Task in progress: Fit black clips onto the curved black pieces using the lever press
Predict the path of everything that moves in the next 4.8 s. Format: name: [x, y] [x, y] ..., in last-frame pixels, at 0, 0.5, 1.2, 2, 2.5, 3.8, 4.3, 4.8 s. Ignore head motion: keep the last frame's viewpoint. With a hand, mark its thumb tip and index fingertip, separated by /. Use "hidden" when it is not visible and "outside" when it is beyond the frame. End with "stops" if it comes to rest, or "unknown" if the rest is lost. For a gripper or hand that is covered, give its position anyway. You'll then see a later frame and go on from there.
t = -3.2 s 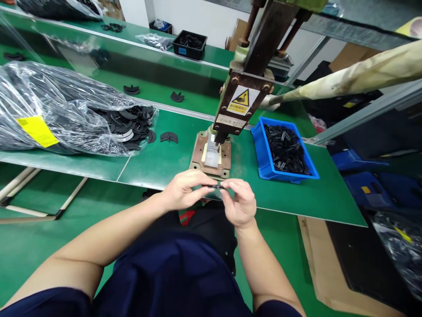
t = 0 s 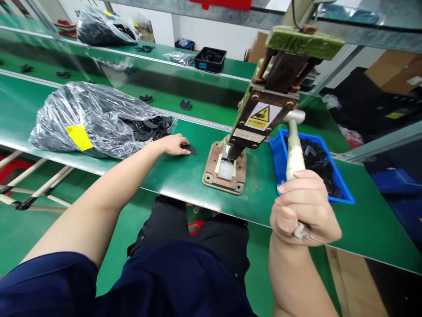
curved black piece: [189, 149] [190, 148] [199, 150] [224, 157] [225, 159] stops
curved black piece: hidden hidden hidden hidden hidden [192, 147] [205, 153] [218, 157]
left hand: [189, 153]/[188, 145] [189, 150]/[189, 144] [198, 151]/[200, 148] [230, 155]/[220, 158] [233, 160]/[222, 160] [192, 150]/[191, 149] [207, 155]/[205, 154] [223, 154]/[216, 156]

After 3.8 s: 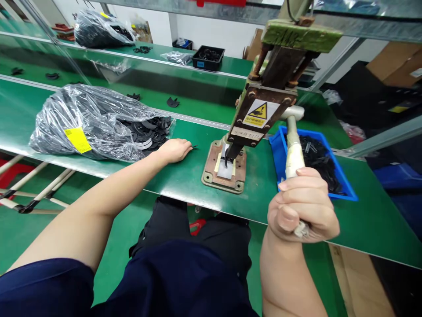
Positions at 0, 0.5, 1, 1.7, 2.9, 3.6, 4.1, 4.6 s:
tape-wrapped press lever: [295, 158] [293, 159] [291, 159] [289, 158] [387, 91] [391, 94] stops
small black clip: [227, 159] [227, 159] [227, 159] [227, 159] [217, 160] [227, 196] [221, 196] [227, 188]
curved black piece: [226, 160] [226, 160] [226, 160] [226, 160] [218, 161] [221, 195] [211, 199] [215, 184]
curved black piece: [192, 147] [205, 152] [218, 157] [218, 159] [212, 161] [213, 189] [212, 196] [209, 183]
left hand: [192, 150]/[190, 148] [206, 154]/[204, 154] [222, 153]/[216, 155] [224, 156]/[215, 157] [216, 154]/[206, 162] [218, 189]/[208, 195] [214, 189]/[201, 194] [215, 176]/[205, 181]
right hand: [284, 205]/[283, 210] [284, 205]/[284, 209] [285, 205]/[284, 210] [290, 207]/[286, 211] [347, 137]/outside [214, 196]/[217, 193] [215, 202]/[213, 196] [228, 198]/[229, 187]

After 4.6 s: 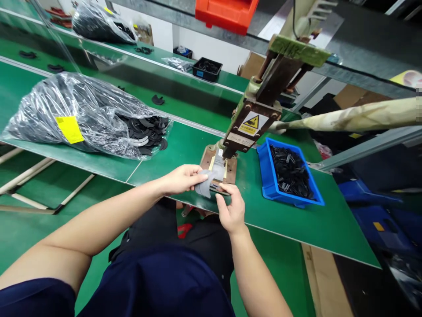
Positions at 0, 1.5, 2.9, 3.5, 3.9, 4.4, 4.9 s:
small black clip: [218, 188] [190, 110] stops
curved black piece: [208, 184] [190, 113] stops
curved black piece: [202, 183] [190, 111] stops
small black clip: hidden hidden hidden hidden [305, 175] [237, 195] [211, 201]
left hand: [210, 176]/[199, 180] [190, 159]/[191, 156] [196, 168]/[195, 168] [199, 171]/[195, 169] [200, 171]/[195, 168] [198, 172]/[196, 167] [205, 206]/[209, 191]
right hand: [219, 197]/[221, 187] [238, 195]/[237, 192] [246, 196]/[246, 195] [291, 173]/[296, 170] [303, 171]/[306, 172] [234, 197]/[236, 193] [213, 205]/[216, 200]

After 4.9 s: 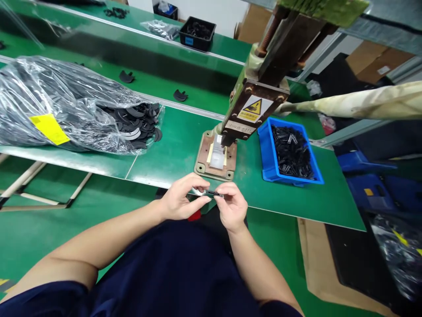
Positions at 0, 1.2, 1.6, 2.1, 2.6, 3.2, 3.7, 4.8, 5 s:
tape-wrapped press lever: [356, 103] outside [316, 138] [284, 151] [285, 151] [290, 151] [292, 152] [297, 153] [292, 151]
small black clip: [212, 194] [218, 151] stops
curved black piece: [158, 135] [158, 135] [158, 135] [164, 137] [169, 139] [195, 144] [196, 139] [216, 145] [215, 146]
left hand: [207, 199]/[210, 186] [214, 149]/[217, 150] [215, 150]/[218, 151] [186, 139]/[191, 136] [165, 141]/[170, 137] [191, 145]/[192, 144] [202, 141]/[196, 141] [221, 151]/[218, 148] [222, 148]/[219, 147]

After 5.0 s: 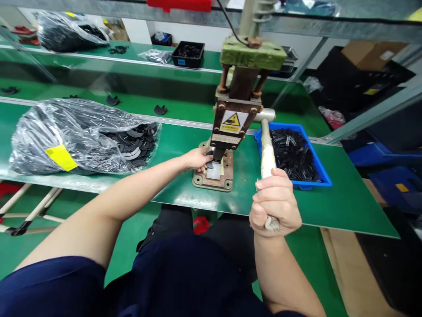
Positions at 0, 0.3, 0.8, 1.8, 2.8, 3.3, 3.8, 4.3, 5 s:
curved black piece: hidden hidden hidden [183, 162] [201, 157] [206, 158] stops
left hand: [217, 158]/[215, 157] [204, 167]/[205, 165] [145, 134]/[148, 128] [174, 147]/[176, 143] [207, 156]/[201, 158] [207, 159]/[207, 158] [210, 158]/[207, 158] [213, 159]/[208, 158] [214, 157]/[208, 161]

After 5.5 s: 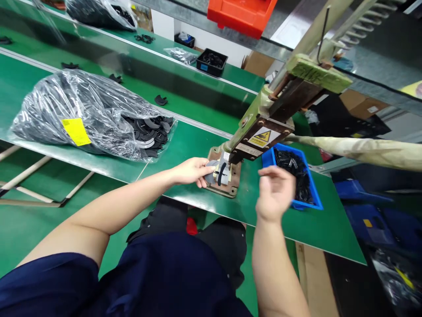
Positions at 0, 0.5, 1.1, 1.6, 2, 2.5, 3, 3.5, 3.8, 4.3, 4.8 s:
small black clip: [221, 173] [229, 196] [230, 197] [232, 200] [202, 144] [210, 117] stops
curved black piece: [221, 173] [227, 195] [222, 195] [224, 198] [202, 146] [210, 120] stops
curved black piece: [212, 171] [216, 192] [221, 195] [220, 198] [201, 143] [210, 118] stops
small black clip: hidden hidden hidden hidden hidden hidden hidden hidden [304, 184] [224, 204] [225, 208]
left hand: [220, 169]/[211, 173] [228, 190]/[217, 193] [220, 185]/[211, 183] [227, 192]/[219, 190] [204, 140]/[199, 141] [210, 135]/[206, 136] [209, 163]/[203, 163] [210, 163]/[204, 165] [210, 161]/[204, 162] [219, 211]/[224, 203] [222, 206]/[220, 208]
right hand: [264, 176]/[275, 167] [219, 195]/[222, 193] [223, 198]/[223, 194] [224, 200]/[223, 195] [243, 197]/[242, 192] [245, 197]/[239, 195] [301, 183]/[307, 184] [298, 179]/[305, 181] [303, 179]/[302, 178] [227, 212]/[231, 198] [224, 211]/[227, 196]

